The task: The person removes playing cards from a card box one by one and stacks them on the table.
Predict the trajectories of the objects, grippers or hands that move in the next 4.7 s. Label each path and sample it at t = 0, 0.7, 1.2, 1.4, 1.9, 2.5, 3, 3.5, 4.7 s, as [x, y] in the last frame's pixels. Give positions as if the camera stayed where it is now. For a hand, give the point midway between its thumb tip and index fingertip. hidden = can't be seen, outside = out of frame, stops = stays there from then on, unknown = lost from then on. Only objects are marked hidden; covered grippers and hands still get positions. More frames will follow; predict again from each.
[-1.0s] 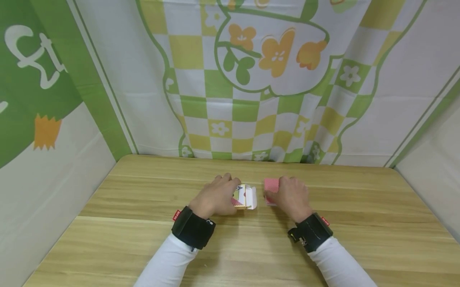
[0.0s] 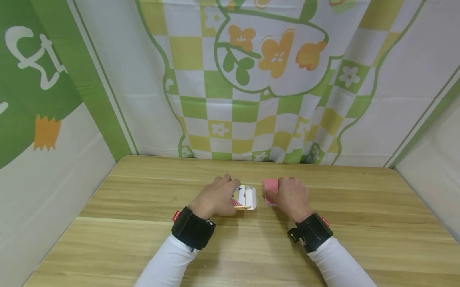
right hand: [265, 192] [260, 184] [245, 186] [244, 189] [246, 194] [248, 193] [252, 192] stops

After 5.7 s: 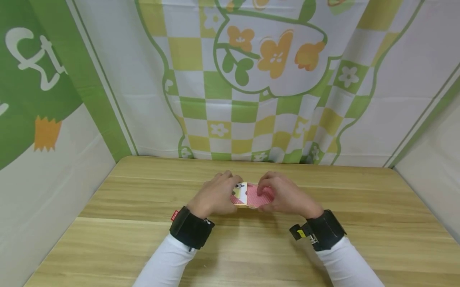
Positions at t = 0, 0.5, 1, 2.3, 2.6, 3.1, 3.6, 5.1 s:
pink-backed playing card: [257, 196] [260, 195] [269, 190] [273, 184] [272, 186] stops
right hand: [252, 203] [259, 200] [265, 194] [265, 187] [265, 189] stops

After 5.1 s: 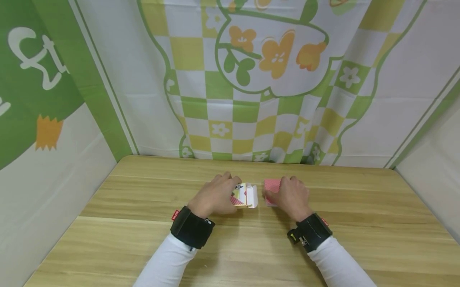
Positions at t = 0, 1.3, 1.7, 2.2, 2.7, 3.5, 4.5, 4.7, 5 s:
right hand: [266, 193] [244, 192] [246, 194] [246, 197] [246, 198] [257, 195] [264, 189] [259, 190] [252, 200]

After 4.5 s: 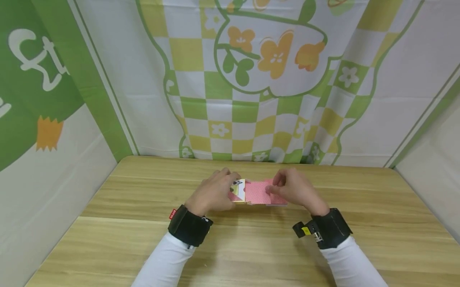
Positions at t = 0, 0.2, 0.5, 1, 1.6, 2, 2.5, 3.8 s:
pink-backed playing card: [257, 192] [257, 194] [257, 196] [257, 197] [261, 195] [268, 191] [272, 178] [272, 185]
right hand: [263, 189] [258, 190] [251, 200] [252, 202] [258, 200] [264, 196] [267, 184] [266, 189]

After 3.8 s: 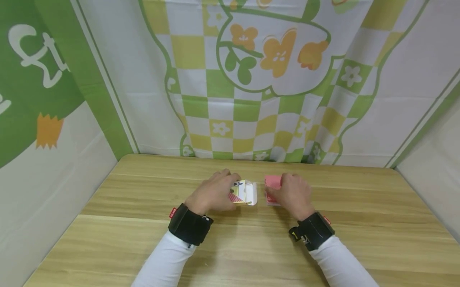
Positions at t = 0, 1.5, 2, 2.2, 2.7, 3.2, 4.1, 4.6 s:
playing card box: [240, 192] [240, 193] [243, 188] [244, 184] [241, 174] [230, 179] [228, 183] [228, 183]
left hand: [230, 192] [231, 193] [232, 189] [234, 185] [234, 174] [223, 179] [218, 185] [217, 186]

